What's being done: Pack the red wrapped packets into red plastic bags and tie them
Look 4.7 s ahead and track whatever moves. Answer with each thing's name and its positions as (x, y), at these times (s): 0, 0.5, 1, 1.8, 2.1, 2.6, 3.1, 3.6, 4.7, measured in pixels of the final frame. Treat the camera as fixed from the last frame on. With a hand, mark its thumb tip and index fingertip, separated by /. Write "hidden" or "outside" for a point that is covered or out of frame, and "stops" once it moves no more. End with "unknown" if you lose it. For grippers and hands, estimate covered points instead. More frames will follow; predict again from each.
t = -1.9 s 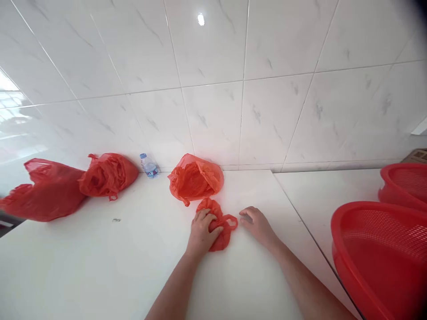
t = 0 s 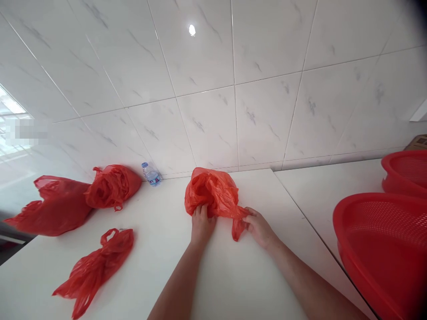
red plastic bag stuffed with spare bags: (211, 193) (206, 187) (205, 186) (203, 181) stops
empty red plastic bag: (234, 213) (247, 200) (268, 221) (252, 210) (242, 204) (233, 214) (245, 218) (220, 214) (239, 206)
left hand: (213, 215)/(209, 204) (209, 202)/(199, 191) (204, 202)/(195, 193) (238, 223)/(236, 228) (236, 221)/(237, 222) (202, 217)/(200, 216) (220, 229)/(226, 208) (200, 217)/(201, 216) (215, 217)/(201, 203)
right hand: (243, 220)/(243, 219) (270, 202)/(265, 201) (303, 199)/(288, 204) (287, 197)/(275, 199) (249, 220)/(243, 210) (264, 209)/(265, 207) (269, 209)/(272, 210) (275, 201)/(278, 208) (277, 213)/(272, 205)

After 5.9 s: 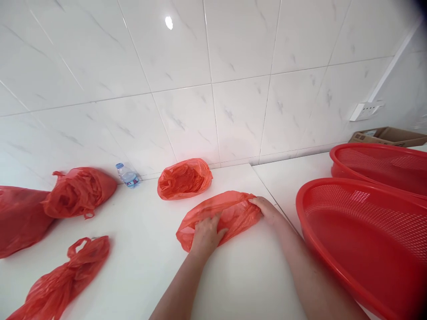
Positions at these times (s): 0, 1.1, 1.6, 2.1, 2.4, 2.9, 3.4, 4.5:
empty red plastic bag: (219, 219) (223, 221) (222, 220) (227, 220) (226, 218) (231, 218) (232, 223) (230, 222)
left hand: (225, 228)/(224, 213) (227, 234)/(224, 216) (205, 220)/(205, 224) (206, 222)/(211, 215) (207, 220)/(211, 222) (228, 241)/(232, 246) (222, 228)/(223, 219) (211, 222)/(210, 207)
right hand: (249, 199)/(250, 204) (229, 215)/(235, 218) (230, 219)/(236, 225) (220, 220)/(221, 215) (225, 214)/(226, 222) (229, 213)/(229, 216) (228, 214)/(228, 215) (238, 198)/(240, 211)

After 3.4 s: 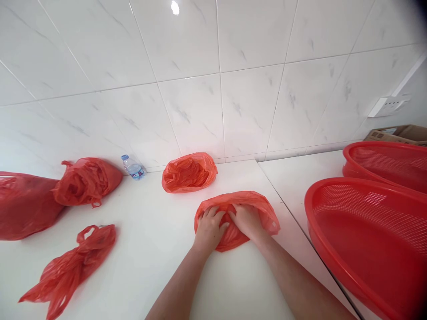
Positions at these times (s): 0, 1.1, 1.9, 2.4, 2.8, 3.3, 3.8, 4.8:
left hand: (226, 224)/(227, 215) (214, 217)/(214, 202) (227, 220)/(233, 209) (240, 238)/(239, 220) (222, 218)/(225, 211) (199, 216)/(202, 211) (206, 216)/(205, 205) (238, 237)/(231, 241)
right hand: (232, 210)/(231, 211) (242, 195)/(244, 208) (241, 198)/(244, 193) (241, 197)/(241, 202) (229, 208)/(232, 199) stops

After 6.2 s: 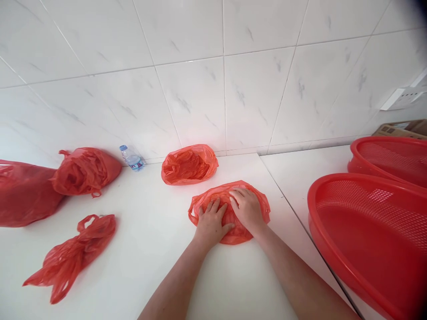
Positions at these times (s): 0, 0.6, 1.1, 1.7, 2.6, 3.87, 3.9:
red plastic bag of snack packets: (71, 254) (71, 254) (71, 254) (134, 259) (234, 259) (235, 274) (235, 273)
empty red plastic bag: (230, 212) (230, 208) (231, 209) (231, 196) stops
left hand: (232, 224)/(227, 205) (217, 211)/(220, 204) (121, 223)/(98, 219) (140, 256)/(142, 251) (226, 237)/(221, 240) (219, 252)/(214, 236) (217, 251)/(215, 241)
right hand: (233, 197)/(228, 194) (233, 203)/(231, 197) (233, 203)/(231, 198) (233, 191)/(230, 185) (245, 241)/(245, 242) (250, 242)/(250, 241) (252, 241)/(253, 243)

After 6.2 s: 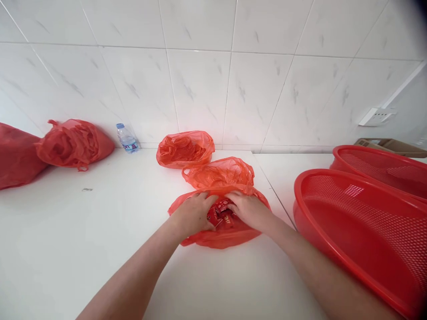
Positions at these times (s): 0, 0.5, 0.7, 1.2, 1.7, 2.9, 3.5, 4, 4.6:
red plastic bag of snack packets: (220, 218) (229, 206) (223, 205) (225, 209) (229, 210) (226, 205) stops
red packet with black and white lettering: hidden hidden (212, 210) (210, 202) (213, 196) (208, 199) (209, 198) (210, 198) (208, 194)
red paw-print packet with white label: (223, 205) (223, 205) (223, 205) (223, 205) (228, 200) (229, 197) (230, 198) (232, 199) (233, 201)
small orange-red packet with gold lettering: (227, 220) (227, 220) (227, 220) (227, 220) (227, 220) (227, 220) (227, 220) (227, 220) (223, 208)
left hand: (215, 225)/(221, 207) (219, 212)/(224, 196) (216, 216)/(217, 200) (206, 208)/(214, 198) (208, 192)/(212, 188) (211, 201)/(208, 198) (211, 200)/(209, 189) (209, 200)/(207, 188) (223, 215)/(229, 206)
right hand: (229, 207)/(226, 207) (240, 200)/(240, 194) (235, 210)/(232, 199) (237, 202)/(235, 196) (236, 201)/(227, 196) (238, 204)/(233, 205) (230, 212)/(225, 207) (236, 200)/(237, 209) (237, 214)/(237, 201)

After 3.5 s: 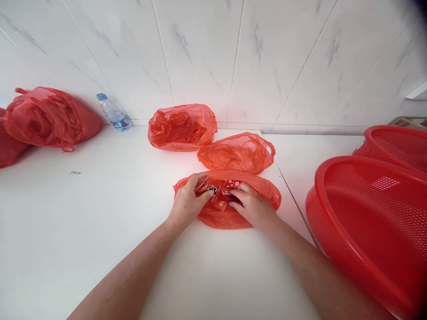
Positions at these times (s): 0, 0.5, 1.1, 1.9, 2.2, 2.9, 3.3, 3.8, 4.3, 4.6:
small orange-red packet with gold lettering: (222, 204) (222, 204) (223, 204) (215, 193) (216, 196) (223, 201) (223, 197) (226, 198) (223, 198) (222, 203)
small red packet with white label: hidden hidden (250, 199) (242, 199) (242, 201) (246, 188) (245, 194) hidden hidden hidden
left hand: (210, 190)/(207, 177) (207, 189)/(206, 175) (223, 207)/(230, 197) (213, 196)/(218, 185) (215, 199)/(219, 189) (220, 206)/(227, 188) (216, 202)/(225, 183) (224, 202)/(226, 195) (220, 195)/(221, 191) (220, 198)/(222, 202)
right hand: (232, 202)/(227, 195) (239, 191)/(239, 200) (239, 204)/(241, 189) (241, 187)/(239, 183) (240, 189)/(237, 184) (249, 197)/(243, 176) (239, 191)/(235, 186) (231, 204)/(226, 200) (229, 201)/(233, 208) (226, 203)/(235, 212)

